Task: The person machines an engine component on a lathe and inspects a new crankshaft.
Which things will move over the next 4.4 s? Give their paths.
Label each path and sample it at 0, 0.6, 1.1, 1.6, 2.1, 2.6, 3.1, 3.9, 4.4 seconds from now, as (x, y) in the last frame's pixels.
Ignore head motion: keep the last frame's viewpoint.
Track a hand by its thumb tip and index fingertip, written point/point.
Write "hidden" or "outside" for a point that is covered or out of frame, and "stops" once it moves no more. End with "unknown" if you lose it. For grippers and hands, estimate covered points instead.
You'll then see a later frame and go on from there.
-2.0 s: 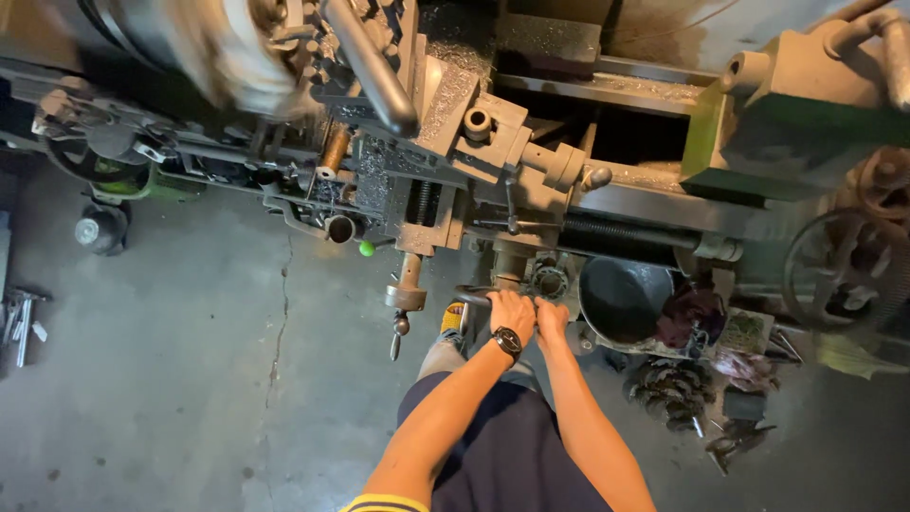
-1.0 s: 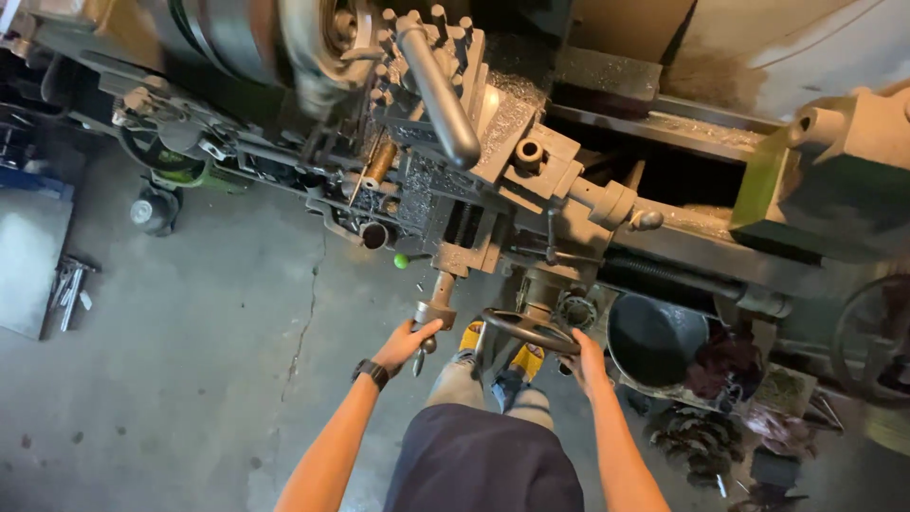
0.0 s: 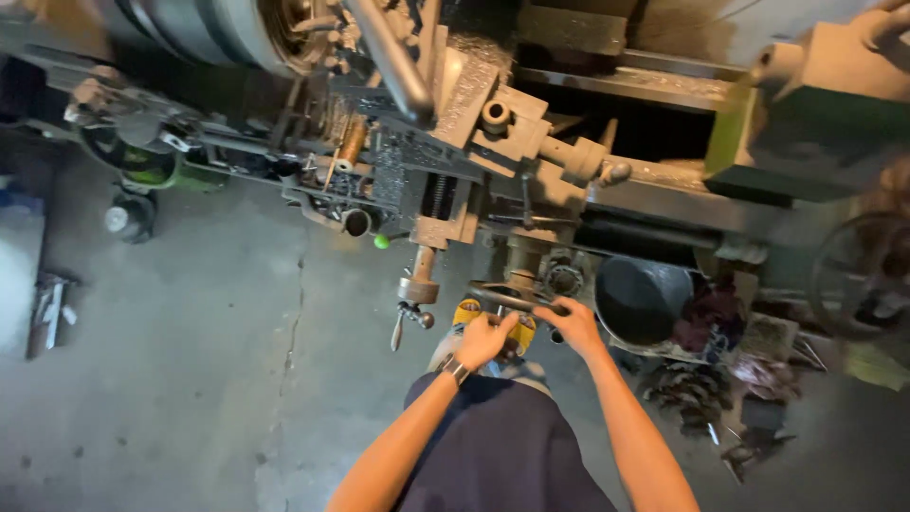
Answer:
left hand: (513, 316)/(496, 316) (517, 290)/(511, 302) (511, 287)/(513, 297) (505, 287)/(508, 294) (497, 284)/(503, 289) (526, 288)/(515, 295) (515, 289)/(515, 298) (502, 286)/(506, 293) (499, 282)/(504, 291)
right hand: (538, 312)/(551, 312) (523, 310)/(545, 314) (512, 308)/(541, 314) (522, 310)/(538, 306) (531, 312)/(543, 317) (522, 309)/(543, 310) (512, 307)/(542, 301) (536, 312)/(549, 311) (524, 310)/(544, 313)

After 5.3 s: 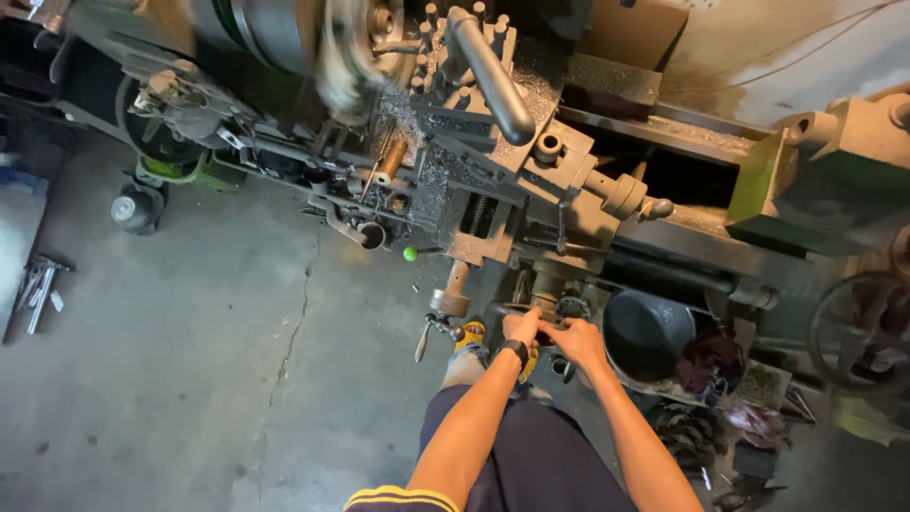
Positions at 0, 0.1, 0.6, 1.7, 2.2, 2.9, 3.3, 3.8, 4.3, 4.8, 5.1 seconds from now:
left hand: (538, 309)/(535, 325) (537, 308)/(533, 325) (531, 307)/(530, 320) (525, 305)/(528, 312) (545, 337)/(540, 336) (458, 344)/(453, 313) (467, 343)/(438, 312) (545, 316)/(547, 331) (524, 310)/(522, 319) (516, 307)/(516, 314) (513, 305)/(513, 317)
right hand: (539, 324)/(563, 325) (537, 323)/(563, 323) (529, 321)/(555, 331) (567, 357)/(574, 362) (549, 343)/(557, 346) (495, 341)/(486, 344) (592, 340)/(580, 342) (563, 336)/(569, 333) (547, 335)/(563, 333) (556, 337)/(568, 342) (551, 334)/(566, 342)

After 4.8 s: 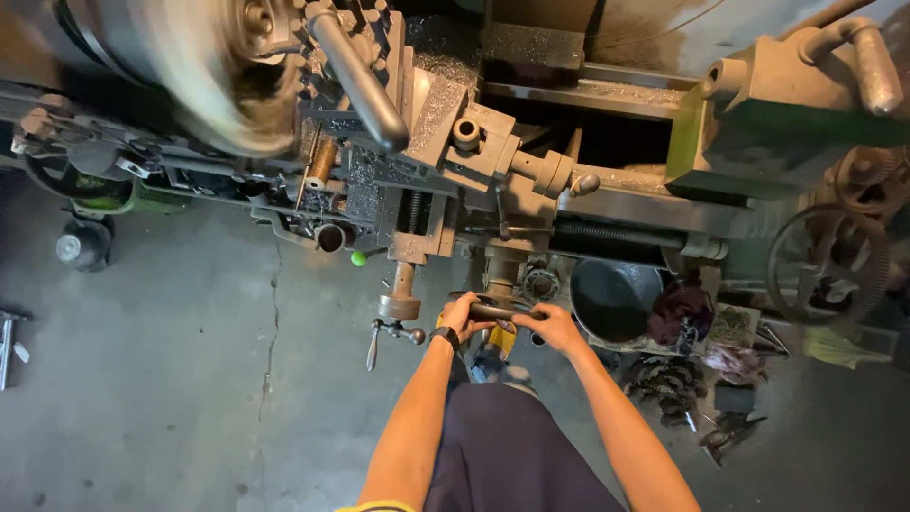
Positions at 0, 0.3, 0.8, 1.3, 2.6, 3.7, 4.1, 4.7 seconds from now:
left hand: (475, 294)/(477, 300) (471, 292)/(474, 303) (497, 295)/(501, 303) (493, 298)/(495, 310) (474, 292)/(478, 295) (499, 296)/(494, 310) (490, 295)/(489, 309) (484, 295)/(483, 302)
right hand: (515, 319)/(529, 321) (508, 318)/(527, 322) (501, 316)/(524, 319) (492, 314)/(513, 314) (519, 317)/(533, 313) (497, 315)/(532, 326) (491, 313)/(529, 328) (507, 318)/(526, 319)

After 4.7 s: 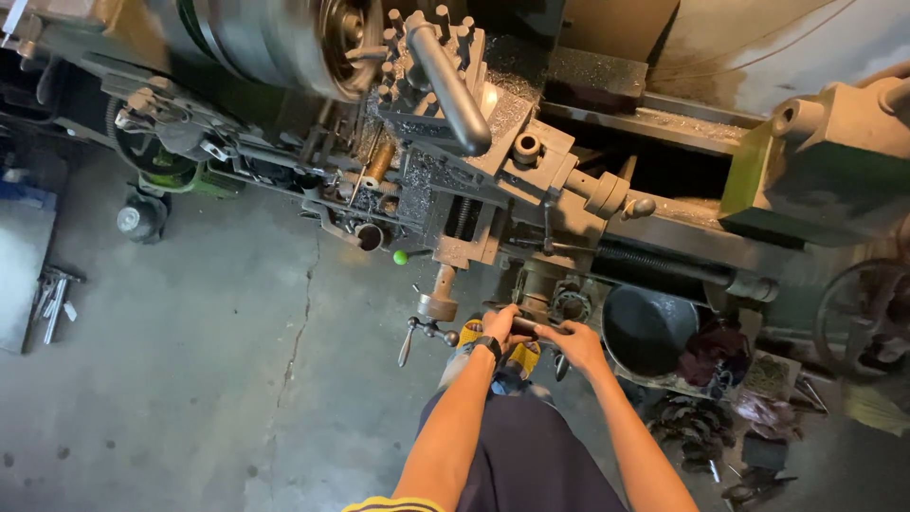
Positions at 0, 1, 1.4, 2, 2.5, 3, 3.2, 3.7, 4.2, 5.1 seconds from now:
left hand: (516, 306)/(514, 314) (525, 310)/(523, 324) (520, 307)/(522, 317) (517, 308)/(518, 318) (519, 308)/(518, 316) (460, 333)/(442, 310) (444, 343)/(419, 302) (461, 342)/(421, 312) (515, 338)/(487, 323) (503, 308)/(504, 312)
right hand: (538, 331)/(557, 335) (525, 325)/(554, 326) (518, 324)/(548, 330) (555, 366)/(563, 374) (565, 361)/(561, 364) (487, 344)/(494, 348) (481, 342)/(473, 350) (503, 352)/(491, 358) (501, 336)/(493, 342) (547, 338)/(554, 339)

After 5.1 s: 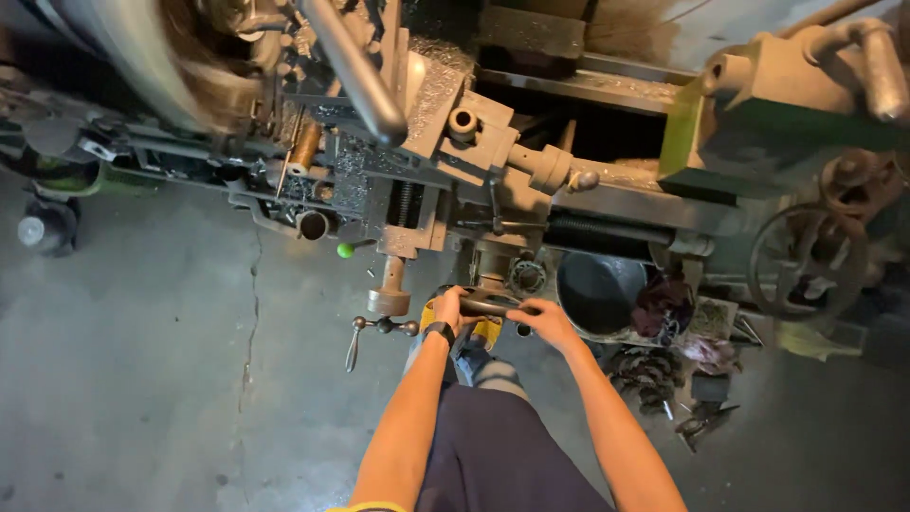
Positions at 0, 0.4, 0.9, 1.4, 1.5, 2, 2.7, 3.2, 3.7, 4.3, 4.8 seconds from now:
left hand: (463, 287)/(465, 290) (483, 287)/(488, 296) (475, 291)/(481, 298) (461, 287)/(464, 292) (462, 285)/(467, 292) (488, 292)/(489, 299) (479, 291)/(480, 301) (474, 291)/(476, 297) (471, 290)/(473, 295) (462, 285)/(467, 294) (495, 294)/(495, 300)
right hand: (510, 315)/(517, 314) (493, 310)/(511, 311) (500, 316)/(511, 294) (503, 316)/(519, 318) (499, 315)/(519, 313) (488, 310)/(509, 317) (478, 309)/(503, 312) (472, 309)/(502, 315) (509, 316)/(516, 314) (498, 315)/(515, 318) (494, 313)/(514, 305)

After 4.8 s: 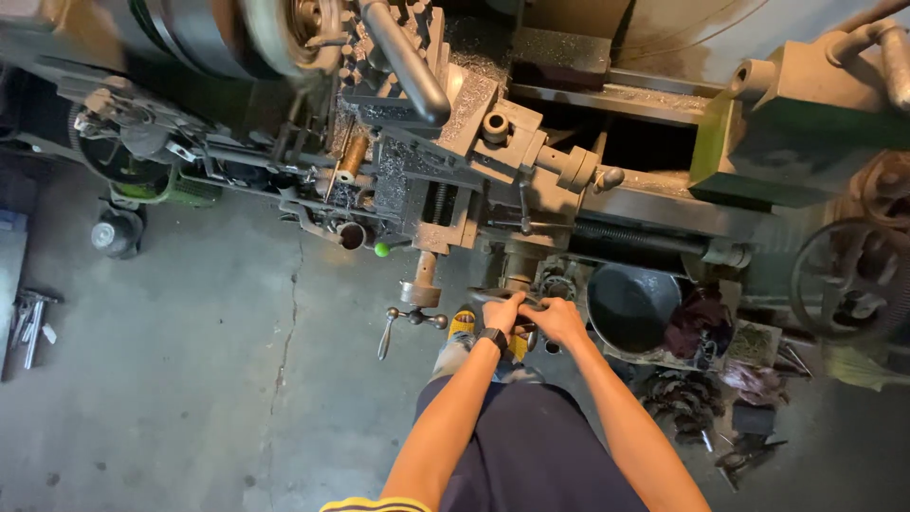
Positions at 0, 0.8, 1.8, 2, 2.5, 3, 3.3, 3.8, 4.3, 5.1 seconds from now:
left hand: (522, 293)/(521, 300) (508, 292)/(508, 300) (495, 288)/(497, 294) (493, 288)/(494, 294) (498, 286)/(503, 294) (511, 290)/(513, 295) (507, 290)/(509, 297) (500, 290)/(499, 300) (497, 290)/(501, 295) (530, 316)/(523, 323)
right hand: (520, 308)/(540, 305) (505, 305)/(530, 311) (537, 313)/(543, 313) (534, 311)/(541, 317) (525, 309)/(541, 316) (516, 306)/(539, 309) (509, 305)/(534, 312) (502, 303)/(530, 320) (498, 304)/(532, 321) (545, 297)/(553, 304)

